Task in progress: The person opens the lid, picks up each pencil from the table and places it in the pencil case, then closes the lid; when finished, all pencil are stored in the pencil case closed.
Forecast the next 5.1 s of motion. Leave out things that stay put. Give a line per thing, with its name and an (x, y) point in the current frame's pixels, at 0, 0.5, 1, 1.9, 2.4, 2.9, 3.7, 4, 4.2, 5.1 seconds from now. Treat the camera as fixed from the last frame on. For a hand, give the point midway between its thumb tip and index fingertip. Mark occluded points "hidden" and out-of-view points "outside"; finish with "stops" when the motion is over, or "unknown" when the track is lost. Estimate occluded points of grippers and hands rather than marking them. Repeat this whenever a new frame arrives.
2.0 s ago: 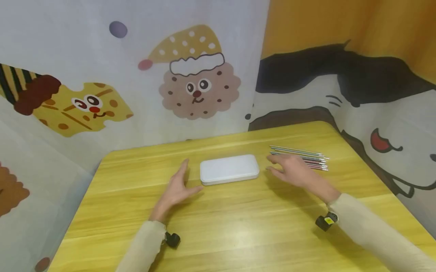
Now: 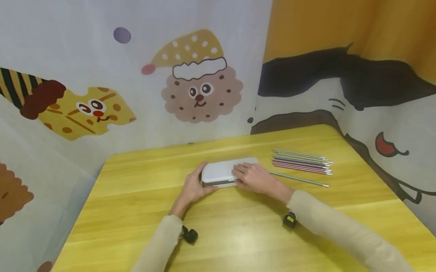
white pencil case: (230, 173) (230, 175) (231, 174) (230, 167) stops
right hand: (236, 178) (240, 170) (248, 159) (252, 142) (253, 139) (253, 138) (253, 137) (255, 138) (259, 139) (314, 179)

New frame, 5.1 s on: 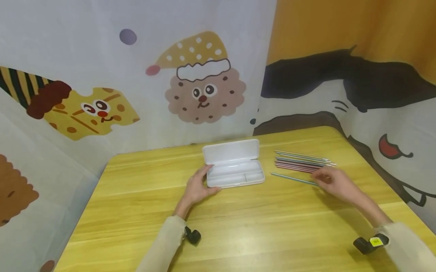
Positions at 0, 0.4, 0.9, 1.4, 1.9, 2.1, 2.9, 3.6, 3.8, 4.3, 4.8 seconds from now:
teal striped pencil: (300, 180) (299, 180) (300, 180) (300, 179) (286, 174) (275, 172) (248, 170) (235, 173) stops
right hand: (316, 180) (315, 185) (314, 185) (314, 183) (299, 177) (288, 173) (261, 168) (249, 171) stops

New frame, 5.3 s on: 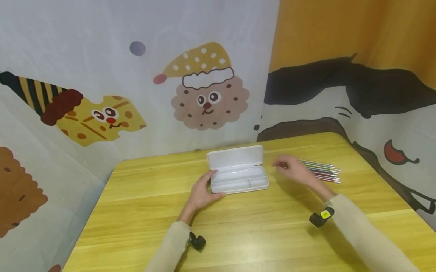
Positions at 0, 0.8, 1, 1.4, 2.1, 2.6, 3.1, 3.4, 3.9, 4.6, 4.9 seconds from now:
red striped pencil: (309, 177) (309, 177) (308, 177) (308, 177) (308, 176) (307, 176) (307, 176) (304, 175) (291, 172) (273, 170) (264, 171)
right hand: (277, 168) (320, 180) (322, 180) (322, 180) (323, 181) (321, 181) (321, 181) (317, 179) (306, 176) (286, 171) (277, 171)

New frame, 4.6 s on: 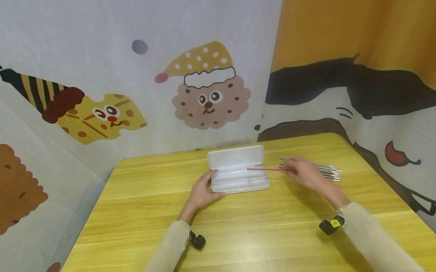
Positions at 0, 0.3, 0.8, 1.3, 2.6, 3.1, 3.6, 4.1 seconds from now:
red striped pencil: (274, 170) (265, 171) (251, 172) (244, 173) (238, 179) stops
right hand: (287, 172) (278, 171) (264, 172) (257, 174) (250, 177) (249, 177) (251, 175) (286, 169)

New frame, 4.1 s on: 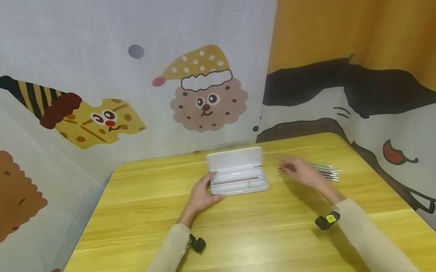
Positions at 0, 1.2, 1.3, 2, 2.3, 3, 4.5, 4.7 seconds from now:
red striped pencil: hidden (307, 176) (307, 175) (308, 175) (307, 175) (301, 173) (268, 169) (263, 170)
right hand: (284, 170) (320, 179) (320, 179) (320, 179) (320, 178) (314, 176) (281, 169) (276, 169)

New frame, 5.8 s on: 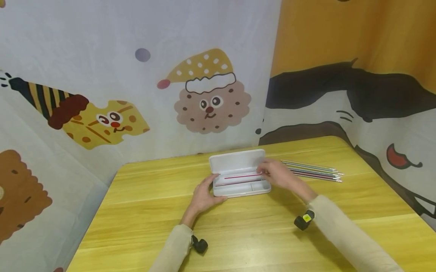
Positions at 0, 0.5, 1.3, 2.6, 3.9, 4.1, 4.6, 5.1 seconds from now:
red striped pencil: (250, 175) (245, 177) (241, 179) stops
right hand: (262, 175) (256, 177) (251, 178) (254, 178) (321, 178) (323, 178) stops

